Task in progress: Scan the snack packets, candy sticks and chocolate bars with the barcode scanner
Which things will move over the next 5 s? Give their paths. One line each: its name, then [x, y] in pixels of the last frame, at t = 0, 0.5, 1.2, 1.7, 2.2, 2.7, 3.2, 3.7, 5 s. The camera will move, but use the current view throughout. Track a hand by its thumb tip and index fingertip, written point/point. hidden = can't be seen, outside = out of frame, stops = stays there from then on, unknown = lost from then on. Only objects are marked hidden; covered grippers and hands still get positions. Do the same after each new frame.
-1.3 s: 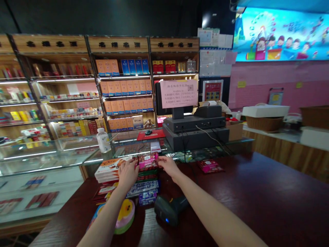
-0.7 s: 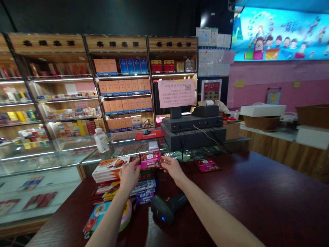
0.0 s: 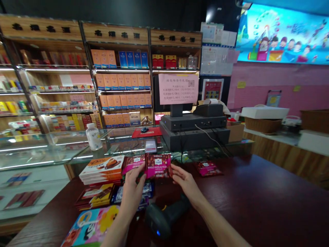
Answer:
pink and maroon hazelnut chocolate bar: [158, 165] [157, 166] [159, 168] [159, 168] [159, 168] [158, 169] [159, 172] [162, 174] [157, 175]
left hand: [144, 174]/[144, 164] [144, 177]/[144, 166] [145, 178]/[144, 167] [145, 178]/[142, 167] [144, 178]/[142, 167] [140, 178]/[143, 169] [141, 179]/[144, 172] [143, 180]/[146, 178] [148, 186]/[143, 162]
right hand: [171, 176]/[169, 164] [172, 179]/[169, 165] [171, 176]/[171, 169] [174, 175]/[176, 162] [174, 175]/[172, 172] [174, 178]/[171, 170] [176, 177]/[173, 173] [179, 174]/[175, 173] [170, 170]/[168, 172]

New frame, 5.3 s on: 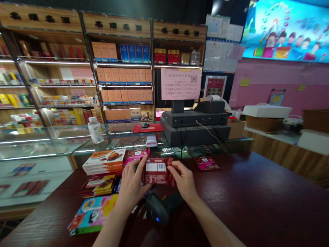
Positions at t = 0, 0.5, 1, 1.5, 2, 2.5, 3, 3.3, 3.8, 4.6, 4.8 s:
pink and maroon hazelnut chocolate bar: [158, 171] [157, 172] [150, 166] [146, 165] [139, 162] stops
black handheld barcode scanner: [163, 207] [163, 207] [163, 207] [163, 207] [161, 207] [170, 178] [172, 174] [171, 176] [168, 181] [166, 201] [164, 206]
left hand: [148, 178]/[146, 155] [146, 179]/[150, 158] [141, 176]/[142, 156] [137, 175]/[138, 155] [132, 173]/[130, 153] stops
right hand: [169, 167]/[167, 168] [169, 168]/[166, 168] [175, 164]/[171, 161] [176, 186]/[170, 180] [174, 215]/[159, 191] [177, 187]/[170, 172] [178, 184]/[172, 170] [175, 185]/[170, 171] [172, 190]/[168, 177] [174, 211]/[165, 185] [174, 219]/[162, 191]

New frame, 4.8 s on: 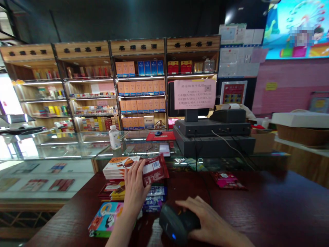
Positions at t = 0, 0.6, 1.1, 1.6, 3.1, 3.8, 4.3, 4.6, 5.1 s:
pink and maroon hazelnut chocolate bar: [153, 170] [156, 171] [165, 176] [174, 183] [176, 180] [175, 179] [170, 172] [169, 173] [166, 172]
left hand: [145, 180]/[145, 161] [148, 181]/[147, 161] [154, 185]/[156, 164] [160, 193]/[165, 169] [157, 179]/[157, 177] [157, 176]/[155, 178] [154, 175]/[156, 165] [154, 178]/[155, 163] [152, 177]/[153, 161]
right hand: [189, 240]/[176, 205] [192, 239]/[174, 213] [197, 189]/[188, 179] [194, 185]/[187, 182] [195, 184]/[191, 183] [189, 181]/[189, 184] [185, 173]/[186, 175] [184, 172]/[186, 169] [182, 173]/[177, 169]

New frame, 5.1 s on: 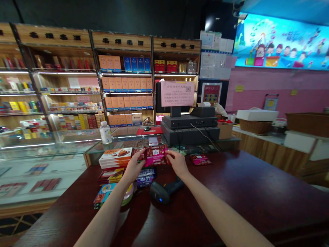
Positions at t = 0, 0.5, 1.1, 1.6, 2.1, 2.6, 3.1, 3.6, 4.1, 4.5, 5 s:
pink and maroon hazelnut chocolate bar: [155, 156] [163, 153] [184, 151] [196, 153] [200, 155] stops
left hand: [144, 161]/[145, 149] [152, 161]/[153, 148] [174, 160]/[175, 147] [190, 159]/[189, 147] [195, 161]/[195, 152] [196, 163]/[196, 155] [196, 163]/[196, 156] [193, 162]/[194, 156] [171, 161]/[176, 154] [154, 155]/[159, 150] [134, 156]/[139, 152]
right hand: [168, 155]/[164, 153] [173, 157]/[170, 149] [193, 158]/[190, 149] [211, 160]/[202, 150] [212, 160]/[204, 153] [209, 159]/[204, 154] [214, 163]/[206, 156] [214, 163]/[207, 156] [195, 160]/[188, 154] [177, 159]/[170, 153] [162, 159]/[155, 153]

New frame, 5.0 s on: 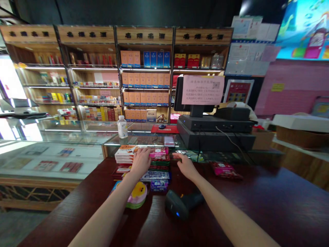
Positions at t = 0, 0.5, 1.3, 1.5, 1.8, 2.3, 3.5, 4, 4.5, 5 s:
pink and maroon hazelnut chocolate bar: [158, 154] [158, 154] [163, 156] [165, 156] [172, 156] [177, 156] [184, 161] [181, 167] [180, 165] [179, 169]
left hand: [150, 156]/[155, 151] [147, 158]/[148, 148] [158, 159]/[157, 156] [159, 159]/[159, 156] [162, 161]/[164, 154] [164, 166]/[169, 156] [167, 168]/[173, 161] [167, 166]/[169, 165] [167, 166]/[166, 162] [168, 166]/[169, 159]
right hand: [180, 163]/[172, 154] [172, 162]/[164, 153] [181, 167]/[171, 157] [182, 167]/[173, 157] [189, 170]/[180, 158] [196, 172]/[187, 158] [201, 169]/[196, 165] [199, 169]/[196, 168] [194, 168]/[193, 168] [193, 168]/[190, 166]

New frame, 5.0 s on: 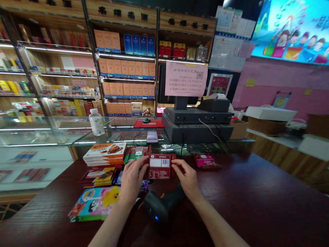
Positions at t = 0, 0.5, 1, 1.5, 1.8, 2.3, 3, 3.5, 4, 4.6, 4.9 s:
pink and maroon hazelnut chocolate bar: [160, 167] [158, 163] [155, 163] [154, 164] [154, 164] [152, 164] [142, 160] [140, 159] stops
black handheld barcode scanner: [162, 204] [162, 204] [162, 204] [162, 204] [162, 204] [162, 204] [162, 204] [162, 204] [165, 177] [165, 175] [164, 177]
left hand: [146, 166]/[148, 157] [147, 167]/[148, 154] [147, 173]/[145, 150] [145, 172]/[144, 151] [145, 173]/[146, 152] [143, 172]/[145, 151] [134, 169]/[135, 150] [130, 169]/[133, 149] stops
right hand: [174, 165]/[172, 163] [167, 176]/[168, 156] [166, 175]/[165, 157] [166, 175]/[165, 158] [166, 175]/[165, 158] [167, 175]/[164, 159] [172, 189]/[167, 179] [175, 208]/[162, 185] [174, 185]/[168, 167] [173, 184]/[169, 165] [172, 186]/[166, 170]

